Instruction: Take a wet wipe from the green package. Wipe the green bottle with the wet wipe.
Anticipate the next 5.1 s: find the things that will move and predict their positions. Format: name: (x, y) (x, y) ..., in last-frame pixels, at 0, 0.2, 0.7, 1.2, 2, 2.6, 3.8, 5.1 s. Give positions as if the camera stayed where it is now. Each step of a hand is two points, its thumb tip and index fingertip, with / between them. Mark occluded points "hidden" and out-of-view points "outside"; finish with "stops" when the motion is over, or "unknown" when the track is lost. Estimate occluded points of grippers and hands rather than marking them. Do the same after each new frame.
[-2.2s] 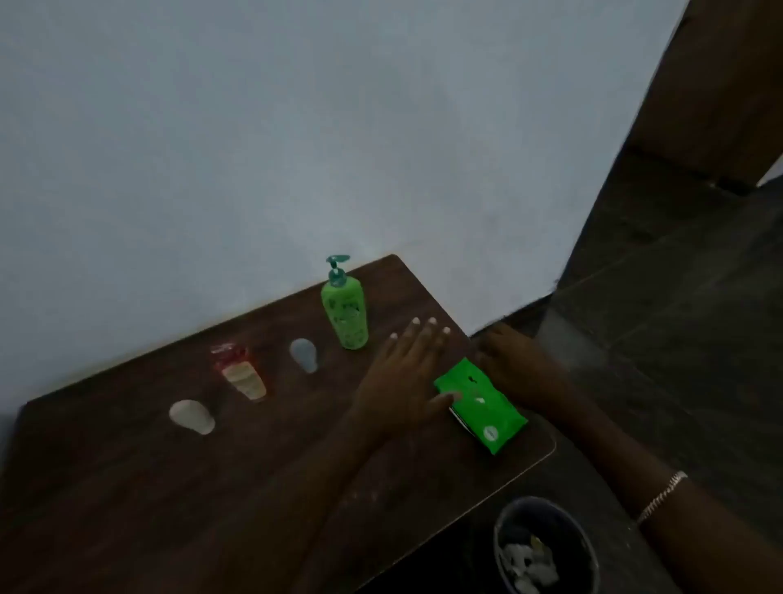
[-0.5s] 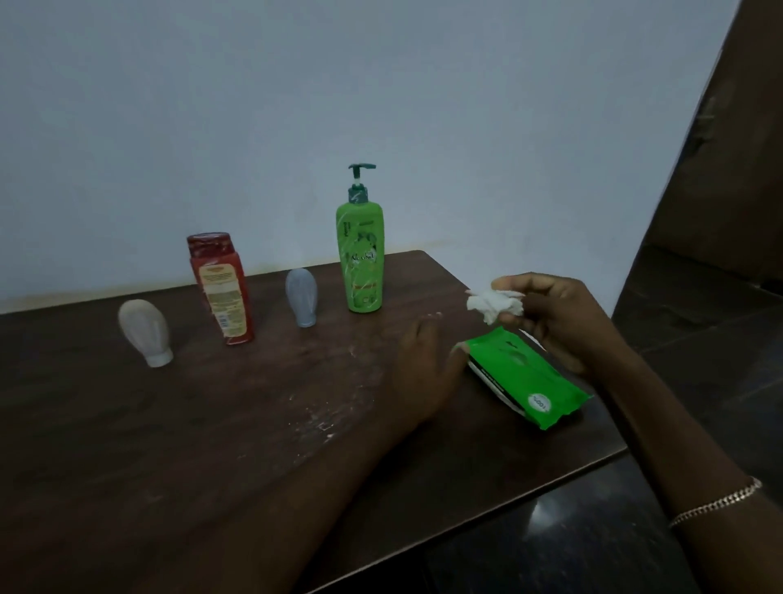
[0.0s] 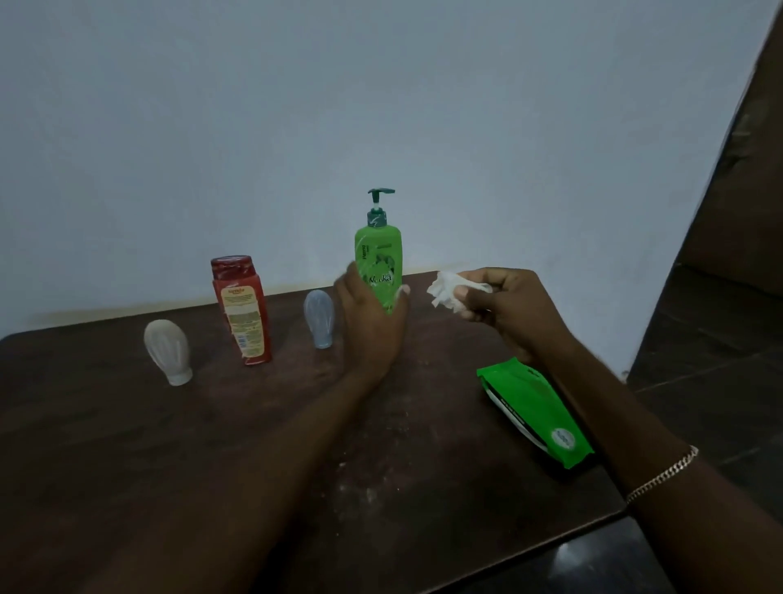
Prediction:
green pump bottle: (379, 260) (379, 260) (379, 278) (360, 320) (324, 395) (319, 409) (329, 402) (328, 403)
white wet wipe: (450, 290) (439, 281) (436, 281) (409, 349) (420, 420) (406, 398) (281, 435) (271, 443)
left hand: (403, 287)/(357, 266) (382, 231)/(344, 212) (389, 240)/(365, 243) (347, 280)/(323, 285) (263, 395)/(254, 396) (249, 406)/(233, 440) (251, 412)/(237, 442) (245, 428)/(238, 425)
right hand: (458, 292)/(456, 287) (448, 280)/(445, 278) (443, 279)/(440, 280) (415, 354)/(405, 334) (431, 410)/(416, 398) (414, 394)/(417, 376) (287, 436)/(282, 419) (277, 447)/(271, 439)

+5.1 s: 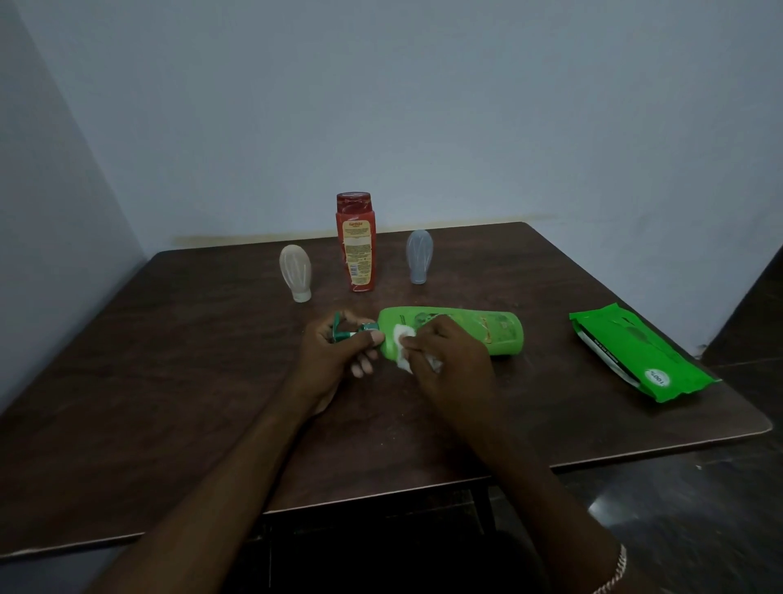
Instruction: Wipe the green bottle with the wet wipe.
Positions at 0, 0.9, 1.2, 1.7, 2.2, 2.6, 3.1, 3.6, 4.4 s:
white wet wipe: (405, 345) (432, 337) (434, 348) (452, 347) (455, 341) (464, 337) (479, 333) (478, 327) (503, 342)
right hand: (409, 348)/(404, 343) (439, 335)/(433, 330) (441, 351)/(435, 346) (455, 349)/(452, 344) (455, 342)/(452, 337) (465, 340)/(461, 332) (480, 334)/(479, 324) (479, 332)/(476, 323) (504, 348)/(502, 340)

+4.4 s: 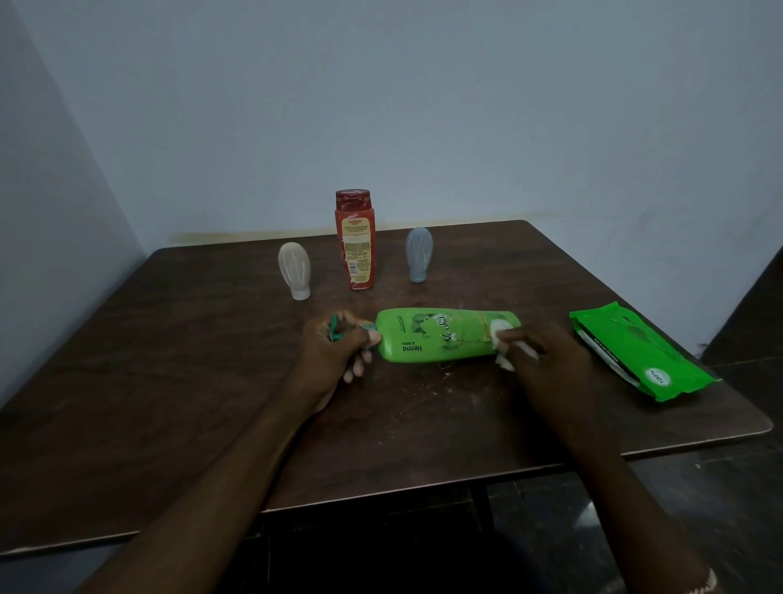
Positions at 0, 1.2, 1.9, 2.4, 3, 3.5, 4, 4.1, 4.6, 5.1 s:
white wet wipe: (502, 339) (492, 335) (513, 318) (496, 328) (511, 320) (510, 320) (484, 319) (458, 326) (418, 339) (404, 345)
right hand: (503, 346)/(501, 338) (498, 338)/(493, 331) (512, 321)/(521, 313) (500, 331)/(495, 326) (522, 325)/(513, 312) (516, 321)/(513, 315) (488, 320)/(484, 308) (462, 326)/(459, 317) (421, 341)/(416, 330) (409, 347)/(402, 333)

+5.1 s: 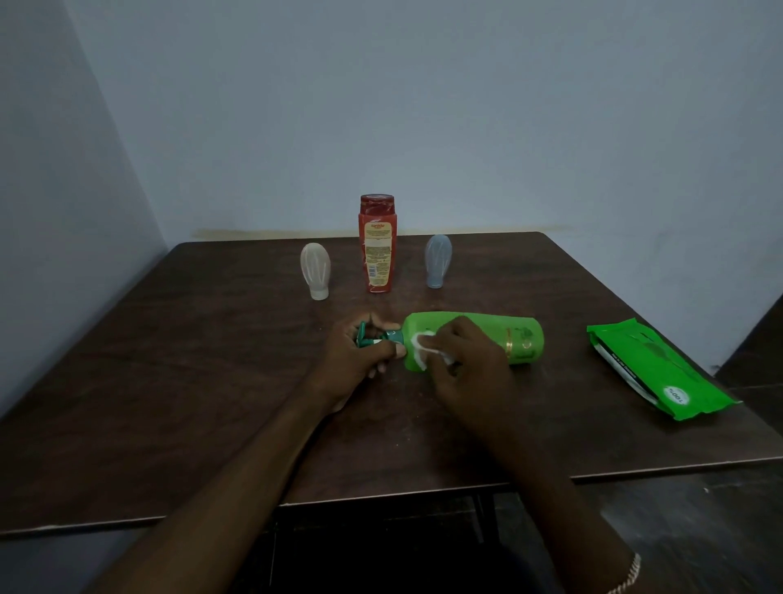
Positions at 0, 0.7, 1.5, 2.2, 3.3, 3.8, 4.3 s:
green pump bottle: (465, 333) (482, 338) (461, 342) (463, 342) (459, 334) (441, 338) (459, 337)
white wet wipe: (423, 349) (404, 335) (479, 318) (539, 348) (492, 333) (441, 338) (436, 342)
left hand: (400, 347)/(394, 336) (402, 351)/(397, 335) (402, 350)/(396, 335) (398, 349)/(392, 336) (411, 357)/(404, 325) stops
right hand: (429, 352)/(422, 338) (412, 341)/(405, 326) (490, 327)/(483, 323) (538, 347)/(544, 333) (497, 328)/(492, 322) (446, 329)/(447, 324) (442, 333)/(442, 335)

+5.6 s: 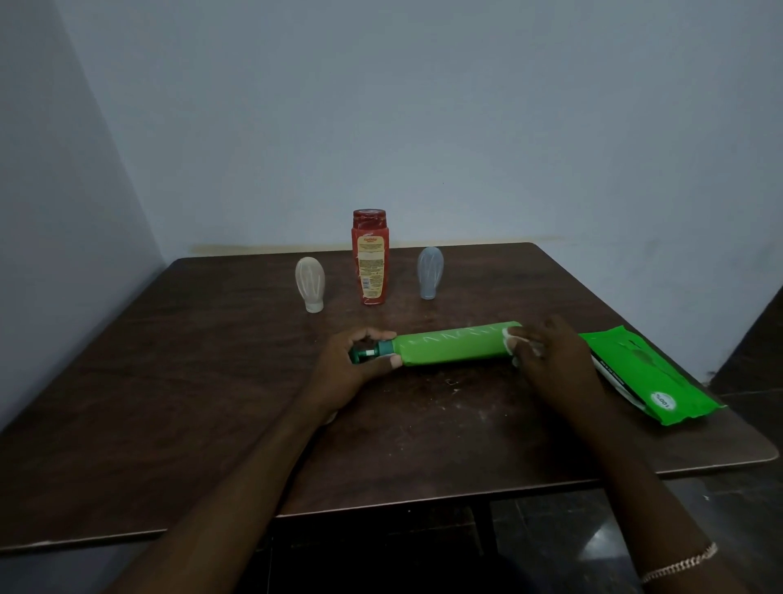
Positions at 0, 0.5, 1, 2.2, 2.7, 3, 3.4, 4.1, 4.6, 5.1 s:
white wet wipe: (513, 340) (436, 348) (410, 364) (438, 348) (445, 344) (468, 352) (486, 355) (493, 335) (473, 343) (484, 349)
left hand: (398, 360)/(393, 335) (395, 360)/(390, 337) (396, 366)/(391, 339) (398, 370)/(392, 344) (398, 371)/(392, 345) stops
right hand: (513, 340)/(511, 329) (439, 349)/(436, 337) (414, 368)/(407, 356) (450, 353)/(436, 340) (454, 357)/(443, 348) (475, 364)/(466, 359) (488, 364)/(485, 349) (500, 341)/(496, 338) (478, 349)/(475, 346) (490, 351)/(490, 361)

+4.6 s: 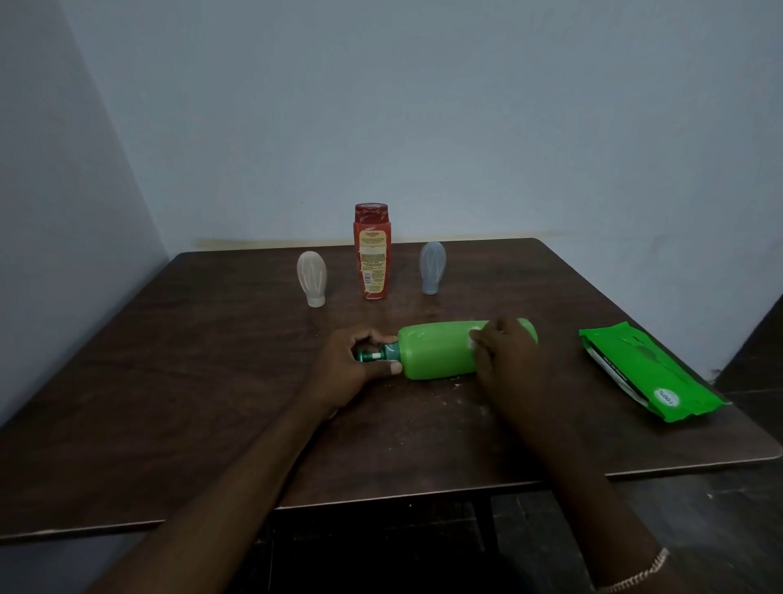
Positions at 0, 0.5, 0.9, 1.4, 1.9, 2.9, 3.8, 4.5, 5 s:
white wet wipe: (475, 338) (486, 344) (527, 335) (513, 333) (499, 330) (422, 329) (427, 343) (433, 333) (518, 325)
left hand: (400, 370)/(394, 343) (402, 371)/(395, 344) (402, 373)/(397, 344) (401, 374)/(395, 343) (400, 374)/(394, 344) (401, 373)/(395, 343) (396, 370)/(383, 334) (419, 372)/(415, 342) (418, 374)/(410, 339)
right hand: (480, 344)/(476, 341) (491, 346)/(492, 356) (530, 334)/(531, 331) (518, 336)/(516, 331) (505, 331)/(499, 327) (426, 326)/(420, 315) (428, 346)/(426, 339) (430, 339)/(426, 311) (525, 334)/(523, 327)

